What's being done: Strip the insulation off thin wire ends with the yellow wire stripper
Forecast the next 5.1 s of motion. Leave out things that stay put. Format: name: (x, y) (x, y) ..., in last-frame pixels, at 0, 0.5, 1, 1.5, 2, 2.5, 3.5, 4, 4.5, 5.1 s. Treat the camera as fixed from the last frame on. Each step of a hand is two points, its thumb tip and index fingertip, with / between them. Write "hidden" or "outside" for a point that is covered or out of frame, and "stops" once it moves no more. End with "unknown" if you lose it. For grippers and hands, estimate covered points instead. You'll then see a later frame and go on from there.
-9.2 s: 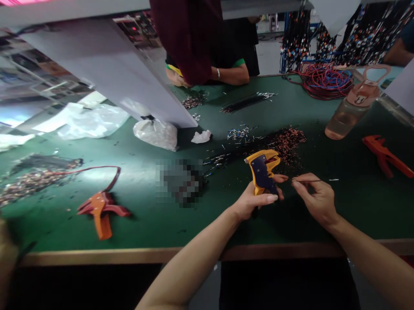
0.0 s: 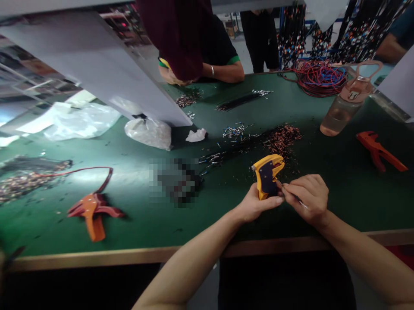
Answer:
yellow and navy wire stripper: (267, 176) (267, 177) (262, 170) (271, 182) (273, 186) (272, 180) (261, 170) (269, 176) stops
thin black wire: (294, 195) (292, 198) (316, 181) (309, 170) (304, 171) (307, 171) (306, 176) (296, 192) (294, 195) (294, 197)
left hand: (287, 203)/(282, 191) (285, 201)/(278, 199) (281, 193)/(274, 193) (282, 214)/(283, 202) (286, 216)/(283, 206) (292, 201)/(276, 207) (278, 194)/(279, 175) (285, 202)/(283, 187) (286, 197)/(280, 193) (287, 195)/(277, 197)
right hand: (284, 188)/(280, 191) (282, 190)/(279, 194) (299, 178)/(296, 182) (300, 169)/(297, 177) (296, 169)/(295, 176) (296, 168)/(297, 176) (295, 175)/(293, 179) (288, 187)/(283, 191) (284, 189)/(281, 194) (285, 189)/(284, 195)

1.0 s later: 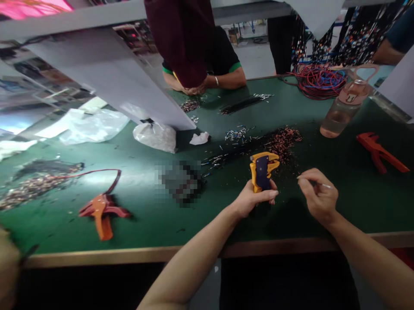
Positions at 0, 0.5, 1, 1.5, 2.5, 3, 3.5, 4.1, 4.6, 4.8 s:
yellow and navy wire stripper: (262, 171) (271, 183) (273, 187) (272, 181) (261, 172) (269, 177) (265, 177) (268, 178) (242, 167) (255, 171)
thin black wire: (314, 182) (308, 171) (303, 172) (306, 172) (305, 177) (295, 193) (293, 195) (293, 198) (283, 195) (279, 209)
left hand: (280, 193)/(274, 194) (281, 214)/(283, 202) (285, 216)/(283, 207) (291, 201)/(276, 208) (277, 194)/(279, 176) (284, 202)/(283, 188) (285, 198)/(279, 194) (286, 196)/(276, 198) (266, 186)/(269, 172) (271, 193)/(279, 174)
right hand: (298, 179)/(295, 183) (299, 169)/(296, 178) (295, 170)/(294, 177) (295, 169)/(296, 177) (294, 176)/(292, 180) (287, 188)/(282, 192) (283, 189)/(281, 195) (284, 190)/(283, 195) (274, 199)/(276, 202) (267, 218)/(271, 221)

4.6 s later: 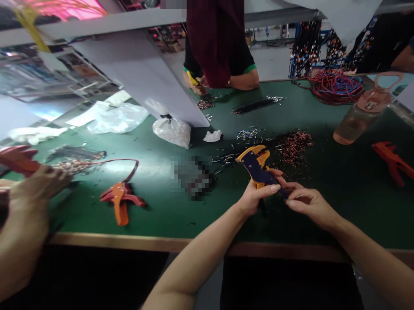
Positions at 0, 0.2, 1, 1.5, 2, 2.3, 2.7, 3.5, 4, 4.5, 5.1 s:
yellow and navy wire stripper: (256, 167) (268, 172) (271, 164) (282, 172) (287, 177) (284, 175) (283, 175) (289, 183) (289, 185) (278, 172) (274, 168)
thin black wire: (294, 199) (290, 213) (295, 208) (319, 183) (315, 192) (313, 194) (313, 194) (324, 175) (323, 175) (319, 172) (312, 181)
left hand: (279, 188)/(281, 175) (284, 196)/(291, 178) (280, 192)/(290, 177) (291, 203)/(292, 185) (296, 206)/(295, 190) (297, 201)/(291, 191) (297, 196)/(283, 199) (285, 205)/(298, 198) (295, 209)/(293, 207) (288, 200)/(289, 195) (284, 199)/(292, 180)
right hand: (286, 202)/(287, 205) (277, 221)/(281, 224) (283, 214)/(284, 216) (310, 180)/(307, 183) (306, 186)/(301, 188) (303, 187)/(299, 191) (304, 187)/(301, 192) (318, 173)/(314, 179) (317, 174)/(313, 180) (318, 171)/(316, 178) (304, 180)/(303, 187)

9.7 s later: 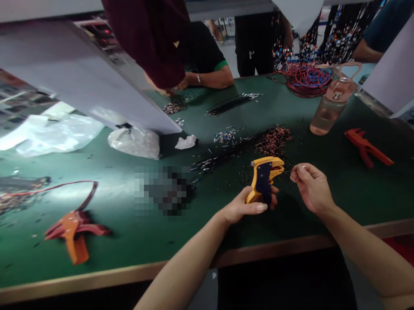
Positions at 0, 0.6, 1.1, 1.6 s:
yellow and navy wire stripper: (264, 179) (266, 183) (265, 178) (243, 166)
left hand: (265, 210)/(276, 192) (271, 213)/(276, 201) (279, 202)/(267, 207) (260, 193)/(264, 180)

